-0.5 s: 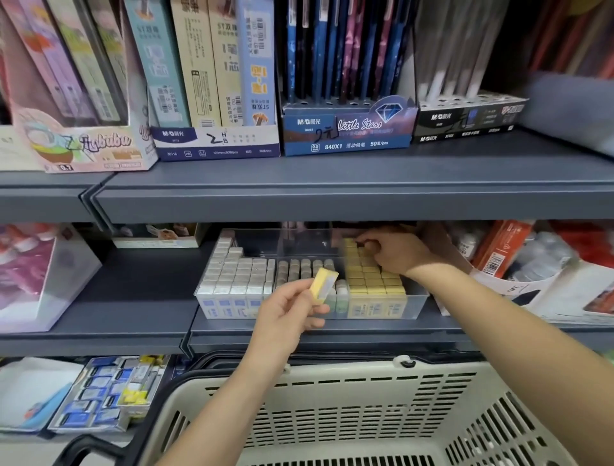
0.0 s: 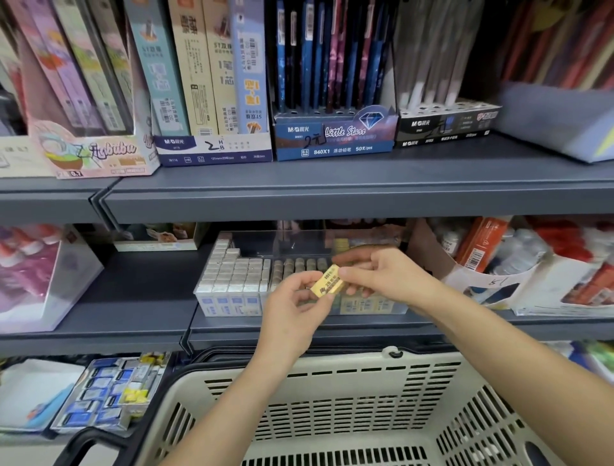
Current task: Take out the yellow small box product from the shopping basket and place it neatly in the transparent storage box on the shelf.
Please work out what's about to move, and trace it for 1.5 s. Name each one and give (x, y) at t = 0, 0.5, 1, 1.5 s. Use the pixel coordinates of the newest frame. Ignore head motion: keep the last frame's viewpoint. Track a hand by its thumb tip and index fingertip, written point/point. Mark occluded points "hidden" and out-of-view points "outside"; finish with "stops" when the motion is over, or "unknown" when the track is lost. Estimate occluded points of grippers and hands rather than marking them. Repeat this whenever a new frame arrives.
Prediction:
small yellow box: (327, 282) (363, 230) (358, 249) hidden
left hand: (329, 293)/(327, 274) (303, 294)/(304, 276) (297, 308)/(294, 284) (295, 308)/(293, 284)
right hand: (337, 275)/(328, 266) (373, 219)/(376, 213) (360, 239)/(352, 244) (387, 257)/(384, 269)

